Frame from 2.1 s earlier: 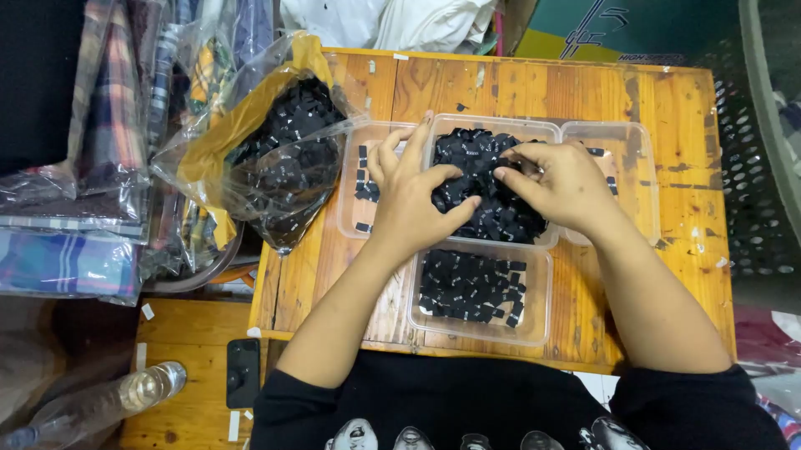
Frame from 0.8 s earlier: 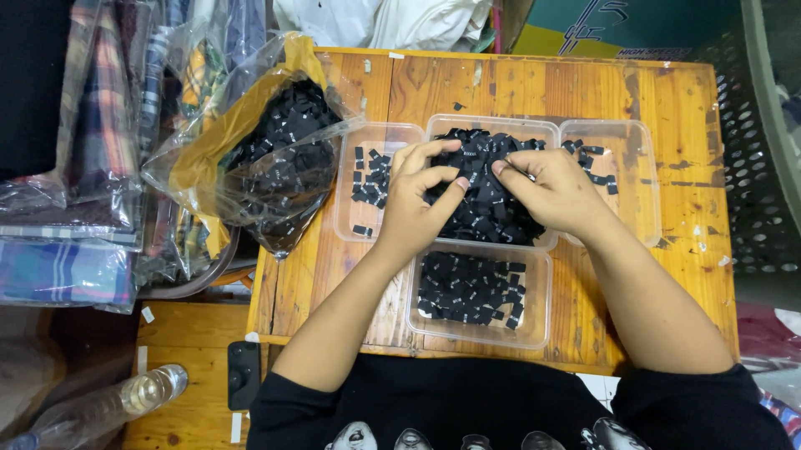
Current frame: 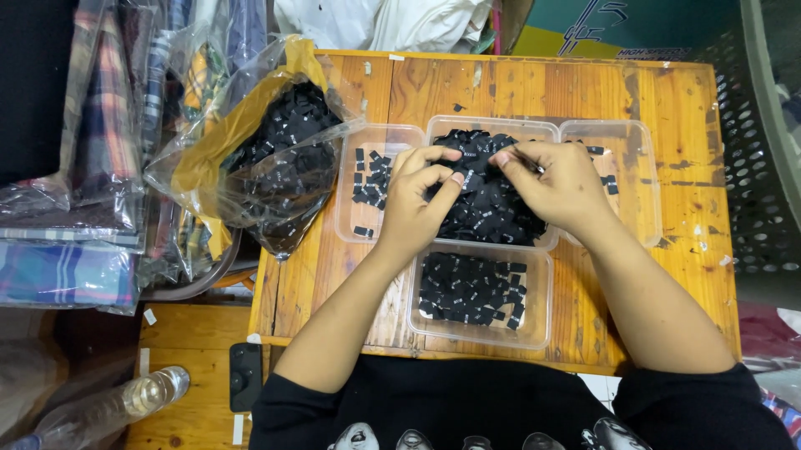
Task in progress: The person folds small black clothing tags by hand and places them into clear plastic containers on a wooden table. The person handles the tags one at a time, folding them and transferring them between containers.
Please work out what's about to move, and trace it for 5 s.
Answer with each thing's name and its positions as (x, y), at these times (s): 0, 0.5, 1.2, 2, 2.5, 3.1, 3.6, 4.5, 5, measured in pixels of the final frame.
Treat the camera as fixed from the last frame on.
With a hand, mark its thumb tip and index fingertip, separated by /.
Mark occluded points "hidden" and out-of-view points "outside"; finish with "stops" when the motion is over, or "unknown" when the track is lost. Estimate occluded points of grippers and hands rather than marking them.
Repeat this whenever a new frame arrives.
black thread snips: (528, 162) (530, 156) (521, 171) (505, 184) (493, 186) (522, 190) (522, 185) (523, 176) (521, 177)
small black clothing tag: hidden hidden hidden (461, 179) (465, 180) (473, 189) (479, 197) (477, 184) (480, 190)
left hand: (459, 177)/(458, 193) (469, 180)/(468, 190) (459, 173)/(461, 183) (451, 163)/(453, 163) (464, 170)/(459, 175) (435, 176)/(426, 163) (468, 194)/(493, 187) (473, 186)/(476, 192) (483, 201)/(484, 200)
right hand: (500, 150)/(498, 162) (498, 165)/(496, 163) (490, 166)/(485, 162) (471, 186)/(472, 182) (470, 197)/(473, 193) (490, 190)/(492, 184) (494, 196)/(490, 191) (483, 179)/(481, 175) (485, 182)/(480, 184)

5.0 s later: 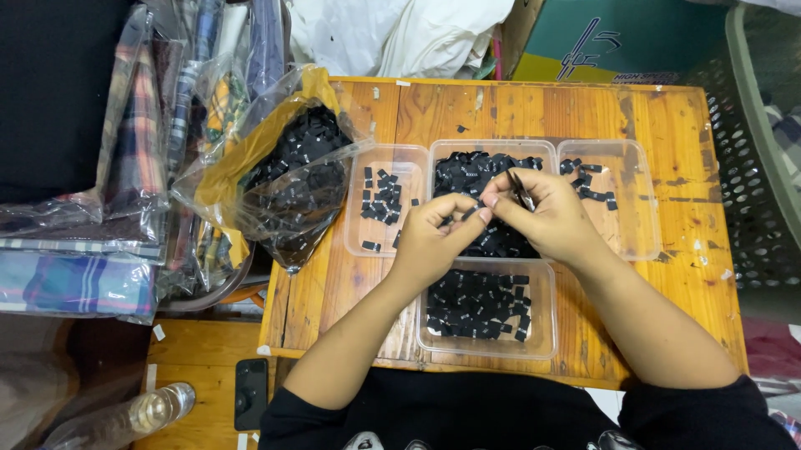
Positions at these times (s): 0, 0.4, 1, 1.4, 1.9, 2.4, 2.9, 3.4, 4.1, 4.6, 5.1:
black thread snips: (521, 191) (524, 194) (486, 207) (483, 206) stops
left hand: (485, 213)/(486, 213) (477, 198)/(482, 198) (472, 205)/(474, 207) (471, 207)/(473, 209) (472, 206)/(473, 209) (472, 205)/(475, 208) (471, 205)/(474, 208) stops
right hand: (487, 196)/(483, 198) (529, 159)/(488, 195) (491, 189)/(489, 233) (488, 189)/(492, 233) stops

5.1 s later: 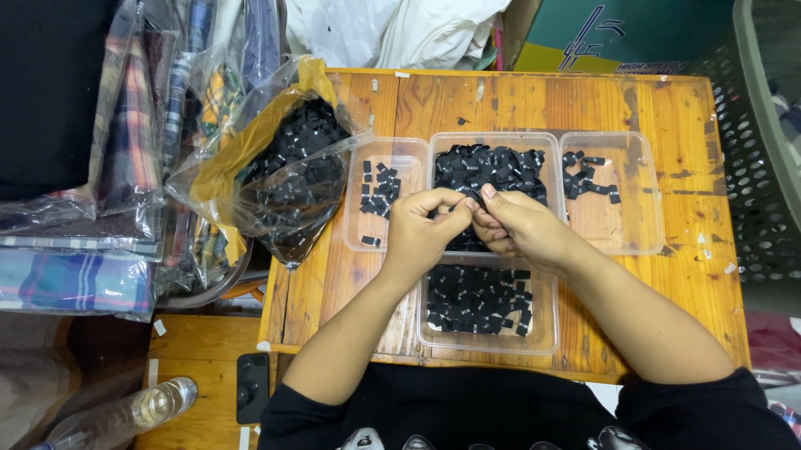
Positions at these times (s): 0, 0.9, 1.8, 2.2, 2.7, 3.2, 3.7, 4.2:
black thread snips: (479, 200) (479, 201) (512, 185) (530, 174) (521, 181) (528, 167) (491, 199) (486, 198)
right hand: (483, 181)/(494, 224) (482, 182)/(496, 226) (474, 194)/(476, 180) (493, 176)/(488, 174) (481, 188)/(479, 183) (502, 173)/(495, 178) (494, 180)/(485, 228) (491, 181)/(495, 229)

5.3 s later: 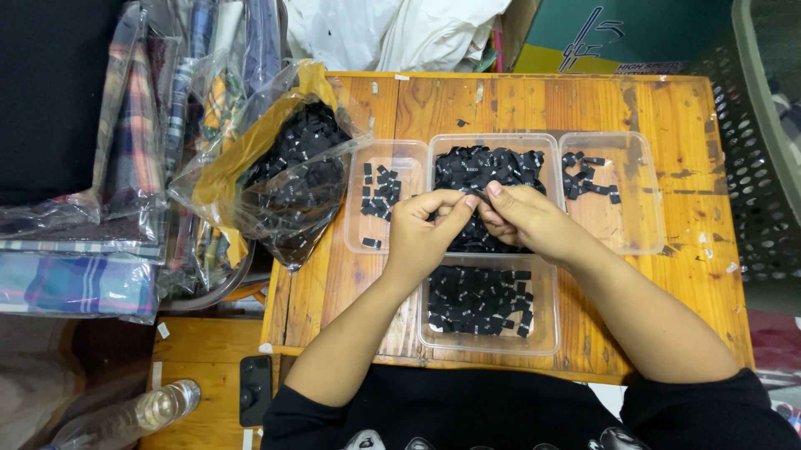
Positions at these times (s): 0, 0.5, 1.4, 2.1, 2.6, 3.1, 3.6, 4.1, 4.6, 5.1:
black thread snips: (484, 199) (485, 199) (483, 199) (482, 199) (482, 199) (481, 199) (480, 200) (481, 201) (479, 200) (506, 184)
right hand: (489, 177)/(499, 224) (491, 180)/(498, 227) (487, 180)/(500, 226) (485, 179)/(501, 225) (486, 179)/(502, 224) (483, 179)/(498, 227) (482, 181)/(498, 227) (484, 182)/(498, 228) (482, 183)/(498, 229) (515, 159)/(487, 202)

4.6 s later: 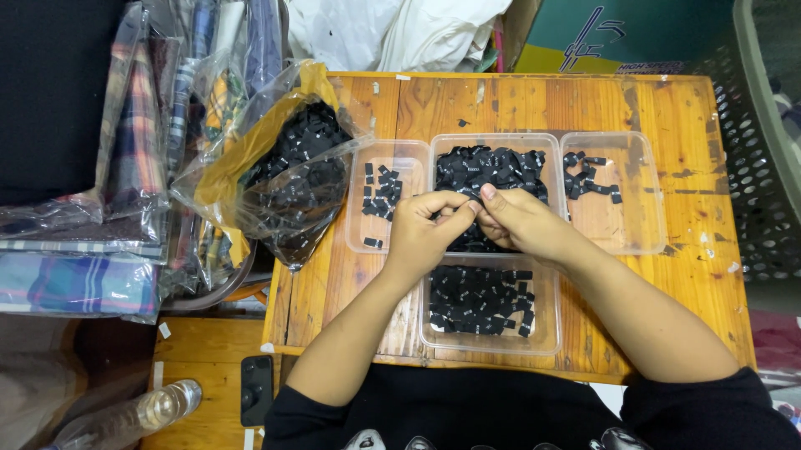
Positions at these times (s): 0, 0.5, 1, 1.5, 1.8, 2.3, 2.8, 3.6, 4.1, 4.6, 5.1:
black thread snips: (481, 200) (507, 184) (525, 179) (525, 176) (532, 168) (532, 169) (529, 170) (519, 206) stops
small black clothing tag: (474, 198) (474, 194) (478, 195) (479, 193) (481, 191) (481, 187) (455, 186) hidden hidden hidden hidden
small black clothing tag: hidden hidden hidden hidden hidden hidden hidden hidden (456, 220) (461, 218) (476, 198)
left hand: (475, 208)/(477, 208) (477, 198)/(482, 194) (474, 203)/(478, 198) (472, 203)/(476, 200) (473, 200)/(477, 200) (465, 190)/(477, 191) (453, 193)/(450, 187) (374, 172)/(475, 167) (370, 177)/(484, 162) (401, 182)/(488, 173) (403, 177)/(488, 177)
right hand: (483, 183)/(499, 229) (517, 158)/(488, 202) (487, 185)/(482, 183) (490, 186)/(486, 183) (499, 176)/(494, 174) (496, 176)/(493, 174) (495, 176)/(490, 174) (475, 217)/(475, 198) (464, 227)/(467, 196) (472, 219)/(468, 202) (485, 197)/(478, 197)

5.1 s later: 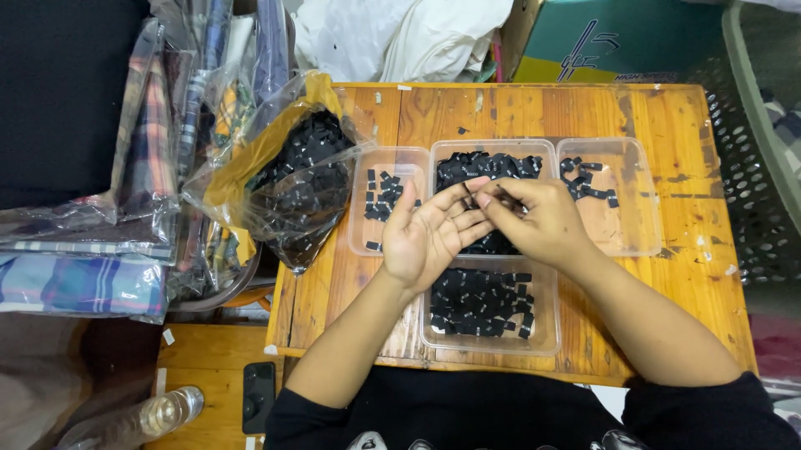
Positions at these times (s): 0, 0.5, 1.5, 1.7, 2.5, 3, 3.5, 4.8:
black thread snips: (513, 204) (514, 208) (513, 218) (514, 218) (519, 216) (530, 191) (523, 190) (479, 208)
small black clothing tag: (473, 200) (467, 212) (463, 217) (464, 224) (469, 214) (472, 208) (478, 207) (469, 204)
left hand: (403, 180)/(485, 180) (463, 199)/(483, 186) (434, 196)/(445, 203) (449, 198)/(460, 204) (468, 210)/(474, 205) (428, 187)/(475, 200) (476, 211)/(482, 205) (463, 207)/(467, 202)
right hand: (482, 199)/(475, 199) (478, 216)/(475, 209) (479, 210)/(470, 208) (479, 211)/(468, 217) (474, 214)/(474, 205) (484, 204)/(482, 197) (481, 206)/(480, 198) (485, 192)/(483, 232)

